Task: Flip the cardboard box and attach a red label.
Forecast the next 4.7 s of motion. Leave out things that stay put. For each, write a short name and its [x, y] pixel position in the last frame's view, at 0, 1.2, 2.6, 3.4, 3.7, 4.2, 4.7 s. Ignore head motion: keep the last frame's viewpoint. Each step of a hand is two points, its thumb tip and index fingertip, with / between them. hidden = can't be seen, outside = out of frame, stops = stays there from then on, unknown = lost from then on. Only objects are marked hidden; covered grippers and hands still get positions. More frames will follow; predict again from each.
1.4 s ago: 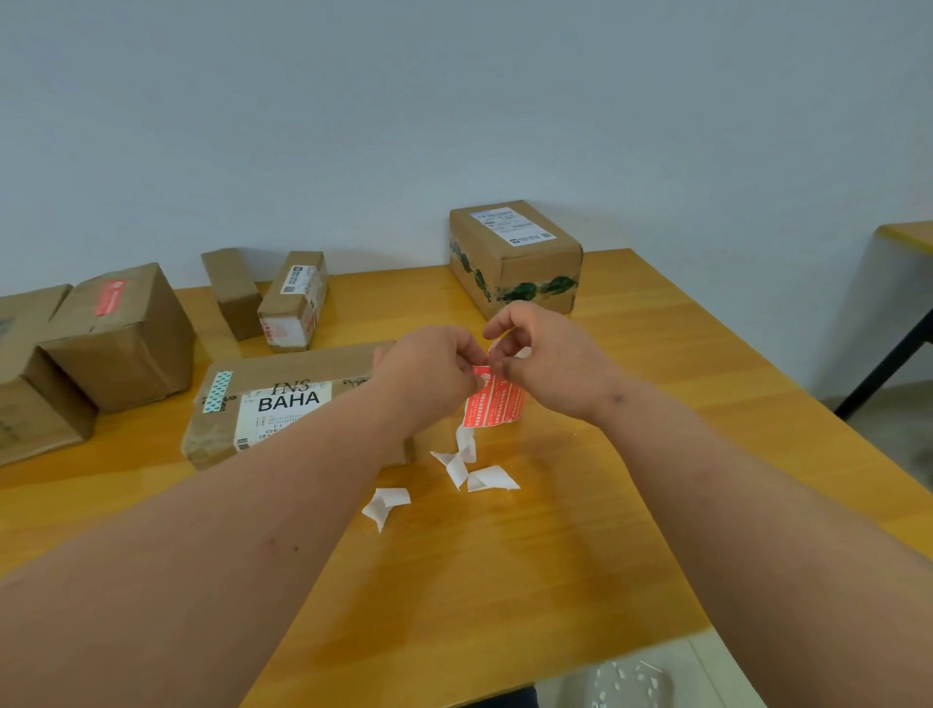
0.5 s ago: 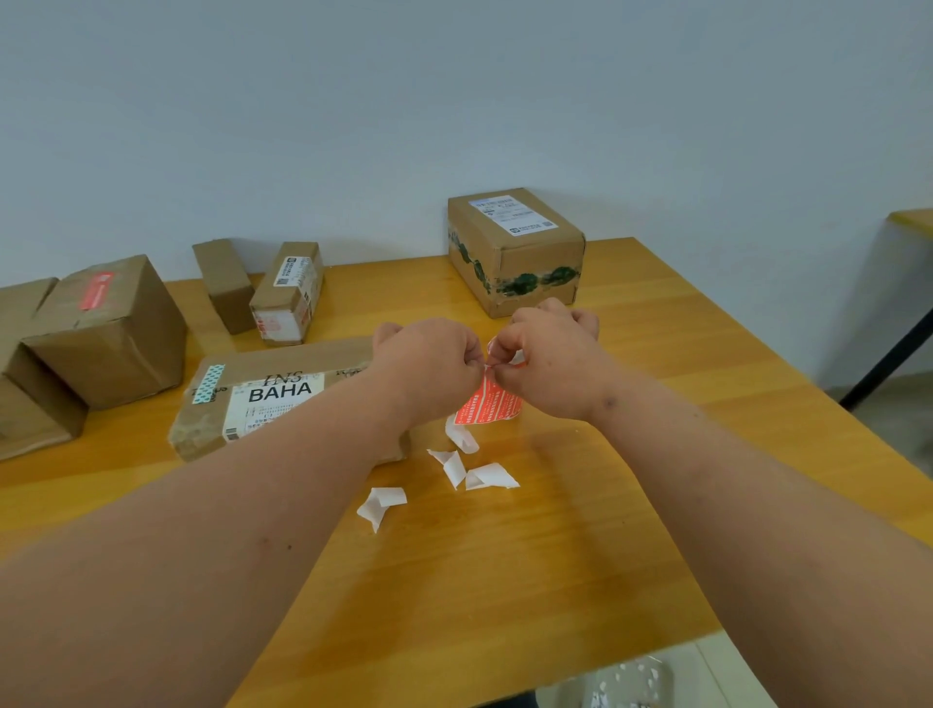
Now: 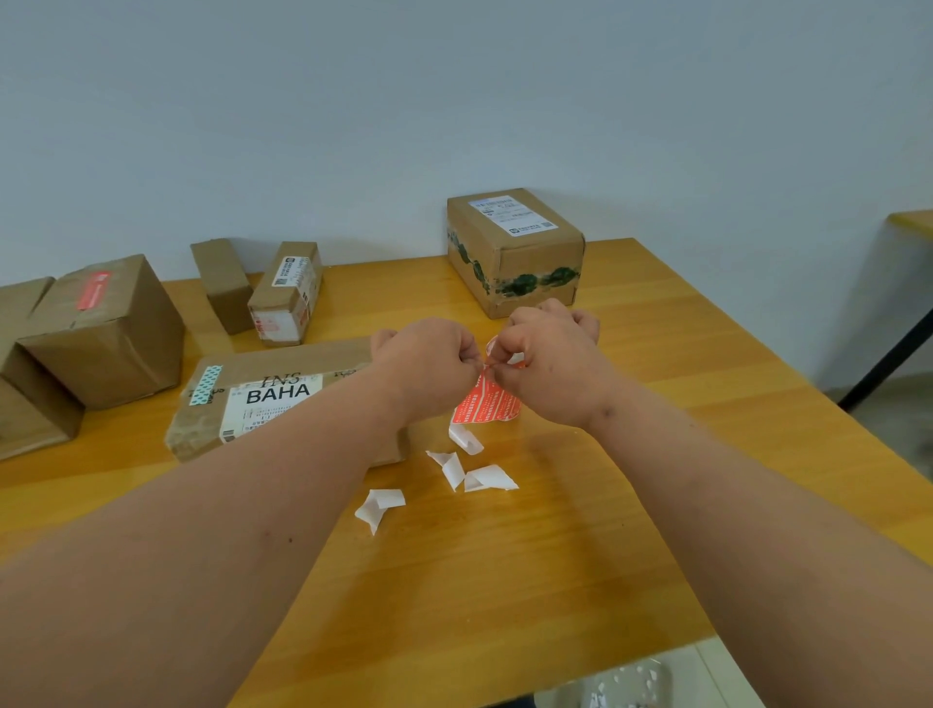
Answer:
red label sticker: [466, 400] [471, 387] [470, 383] [470, 375] [473, 366] stops
left hand: [474, 347]/[474, 370] [485, 335]/[483, 353] [494, 368]/[482, 375] [486, 354]/[474, 369] [489, 346]/[467, 361] [484, 349]/[466, 365] [490, 370]/[477, 371]
right hand: [483, 359]/[487, 367] [484, 357]/[481, 342] [484, 367]/[494, 366] [480, 362]/[491, 359] stops

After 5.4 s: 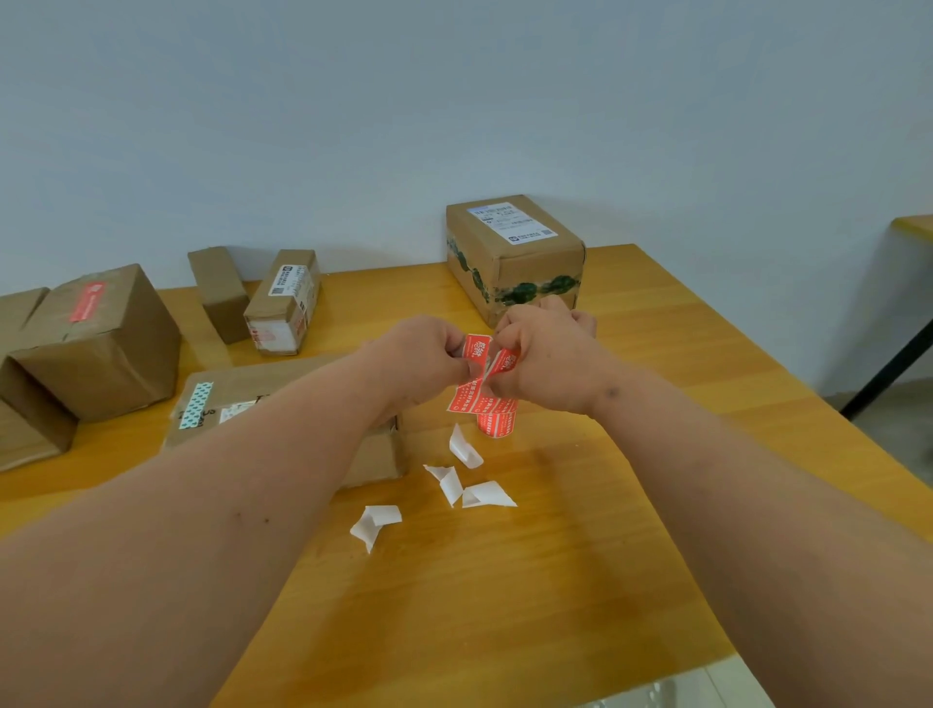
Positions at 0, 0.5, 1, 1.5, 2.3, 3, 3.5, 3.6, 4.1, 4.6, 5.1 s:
red label sticker: [471, 369] [477, 373] [477, 366] [482, 363] [480, 365] [462, 366] [451, 352] [454, 355] [425, 369] [336, 344] [305, 331]
left hand: [487, 361]/[480, 374] [496, 381]/[474, 388] [485, 373]/[475, 379] [494, 389]/[487, 383] [500, 386]/[483, 383] [474, 377]/[463, 372] [463, 365]/[450, 366] [463, 367]/[450, 376] [428, 378]/[428, 382] [305, 334]/[290, 330] [294, 340]/[303, 336]
right hand: [472, 381]/[482, 367] [474, 383]/[484, 377] [478, 392]/[490, 374] [477, 383]/[492, 379] [482, 391]/[496, 387] [484, 392]/[495, 387] [481, 404]/[495, 390] [468, 396]/[488, 376] [430, 328]/[451, 348] [360, 317]/[386, 343] [307, 332]/[309, 348]

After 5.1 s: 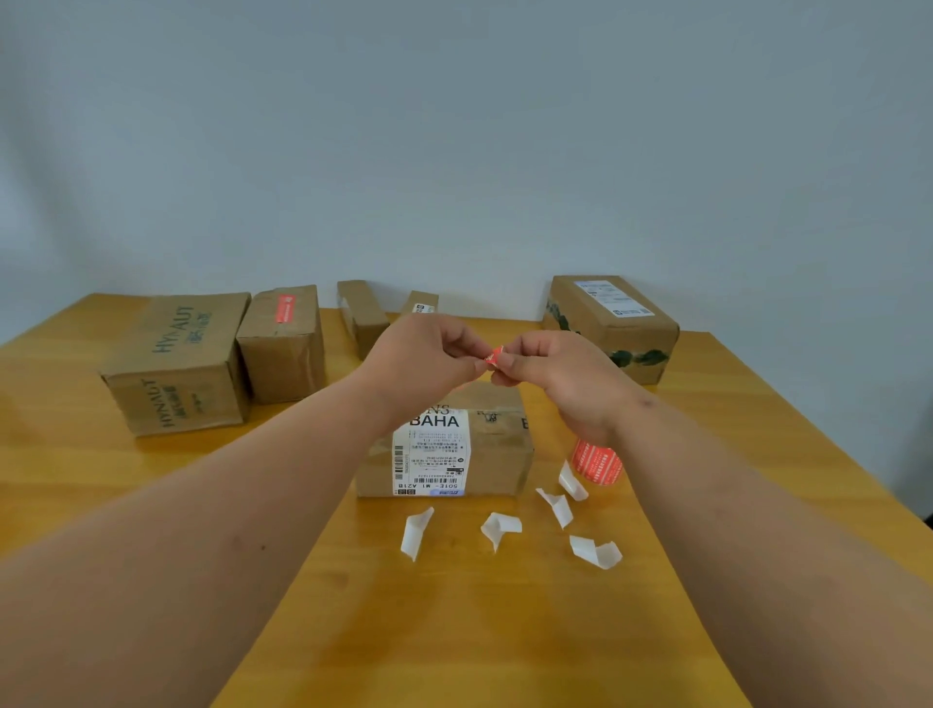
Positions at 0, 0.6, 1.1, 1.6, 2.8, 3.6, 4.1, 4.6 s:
red label sticker: [494, 358] [481, 356] [489, 356] [493, 356] [496, 361] [500, 362] [501, 380] [486, 342]
left hand: [489, 363]/[498, 361] [484, 355]/[489, 356] [493, 354]/[494, 358] [498, 352]/[497, 358] [505, 354]/[500, 358] [501, 351]/[506, 361] [509, 353]/[507, 372] [453, 327]/[464, 339]
right hand: [493, 359]/[488, 371] [479, 354]/[478, 363] [490, 355]/[484, 363] [495, 355]/[487, 364] [494, 361]/[494, 370] [498, 361]/[499, 376] [504, 362]/[507, 374] [551, 393]/[563, 404]

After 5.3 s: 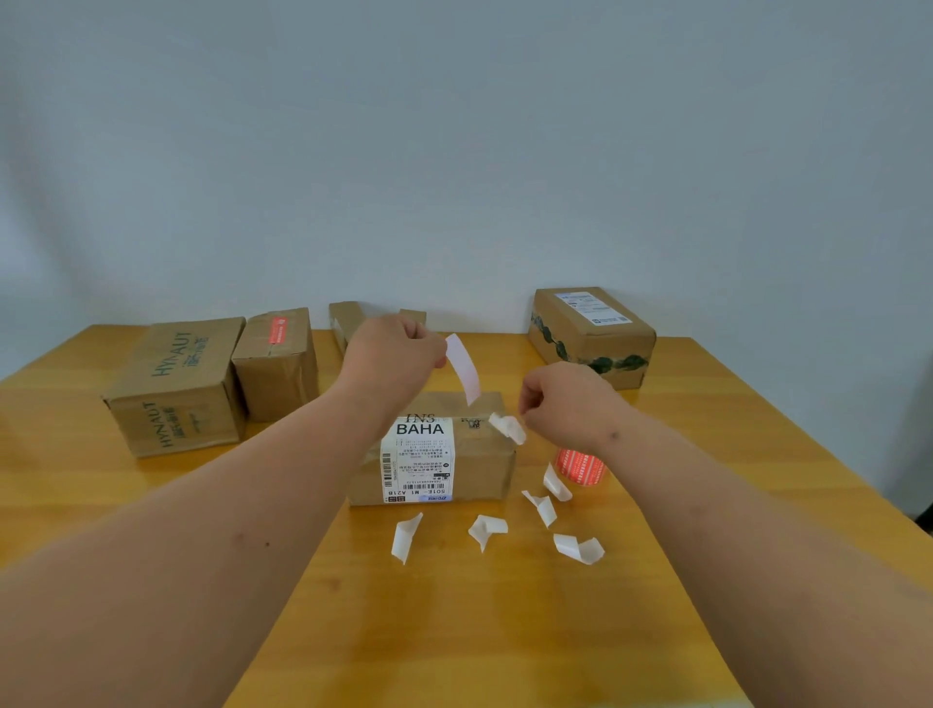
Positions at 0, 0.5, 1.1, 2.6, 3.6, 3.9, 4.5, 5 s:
red label sticker: [464, 366] [469, 369] [471, 369] [445, 390] [438, 417] stops
white backing paper strip: [507, 428] [493, 512] stops
left hand: [432, 345]/[440, 359] [441, 345]/[436, 359] [447, 329]/[453, 340] [418, 387]/[418, 370] [404, 397]/[409, 397] [404, 400]/[409, 398] [406, 400]/[412, 394] [399, 405]/[402, 400]
right hand: [528, 410]/[520, 417] [518, 394]/[500, 398] [478, 364]/[476, 377] [468, 387]/[467, 385] [456, 405]/[452, 406] [453, 409]/[454, 409] [456, 411]/[458, 406] [470, 413]/[477, 399]

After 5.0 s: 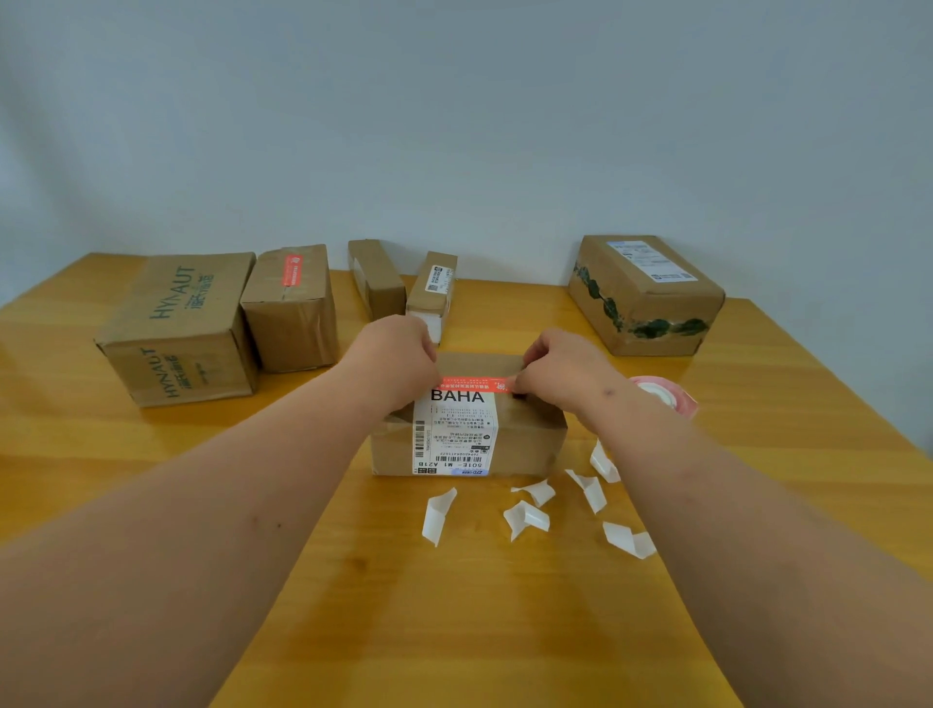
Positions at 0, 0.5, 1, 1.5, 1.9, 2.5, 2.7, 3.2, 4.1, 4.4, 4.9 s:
cardboard box with BAHA shipping label: [468, 415] [468, 415] [468, 415] [468, 415] [468, 416] [421, 391] [348, 385] [255, 371] stops
cardboard box with green leaf tape: [646, 293] [646, 293] [646, 293] [646, 293] [646, 293] [646, 293] [646, 293] [646, 293] [643, 297] [578, 305] [507, 363]
red label sticker: [474, 384] [474, 385] [475, 385] [471, 386] [472, 385] [432, 363] [359, 363] [329, 355] [273, 338] stops
large HYNAUT cardboard box: [179, 327] [179, 327] [179, 327] [179, 327] [179, 327] [179, 327] [179, 327] [136, 308] [195, 289] stops
left hand: [433, 365]/[435, 359] [463, 368]/[434, 354] [466, 374]/[432, 350] [434, 364]/[427, 346] [439, 371]/[428, 345] [376, 332]/[356, 316] [311, 344]/[290, 321] [340, 362]/[338, 330] [515, 323]/[520, 295] [501, 319]/[502, 286] [479, 330]/[456, 314]
right hand: [514, 378]/[521, 363] [488, 364]/[523, 348] [483, 372]/[524, 343] [502, 368]/[519, 343] [508, 372]/[521, 341] [478, 343]/[503, 343] [408, 345]/[433, 336] [390, 371]/[372, 335] [607, 310]/[640, 274] [605, 324]/[590, 292] [532, 351]/[540, 349]

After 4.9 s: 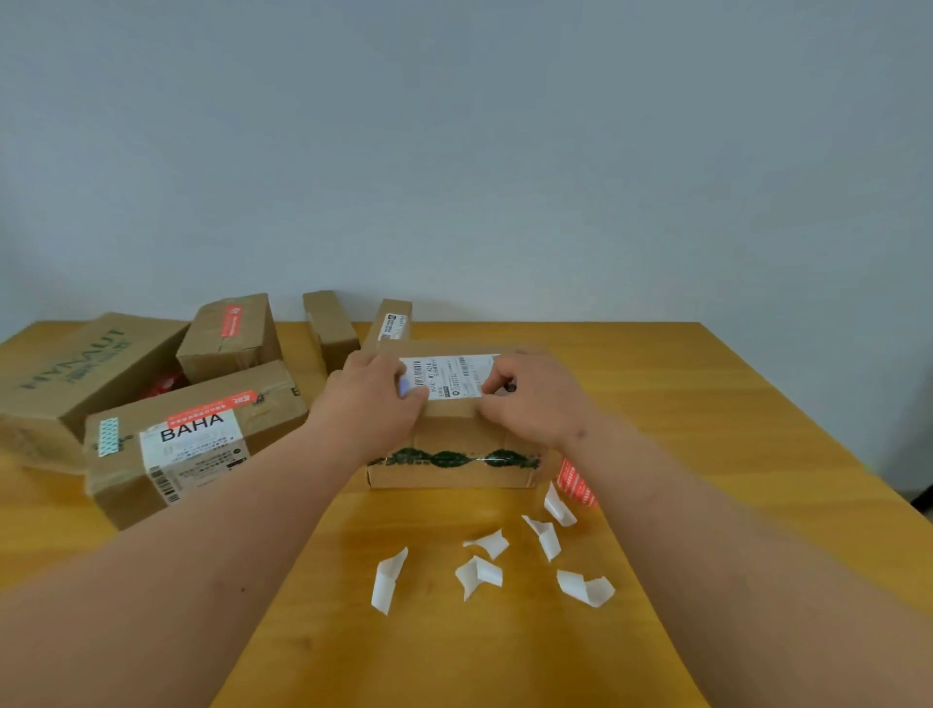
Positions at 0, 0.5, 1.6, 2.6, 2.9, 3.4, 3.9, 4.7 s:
cardboard box with green leaf tape: [453, 415] [431, 450] [421, 433] stops
left hand: [424, 384]/[403, 367] [415, 404]/[386, 385] [564, 399]/[573, 386] [585, 439]/[599, 442] [600, 441]/[592, 449] [585, 437]/[586, 457] [589, 441]/[591, 459] [597, 439]/[592, 443]
right hand: [476, 402]/[484, 399] [524, 392]/[506, 395] [649, 434]/[625, 414] [621, 458]/[614, 460] [606, 461]/[609, 462] [597, 462]/[609, 461] [598, 462]/[622, 466] [595, 459]/[613, 450]

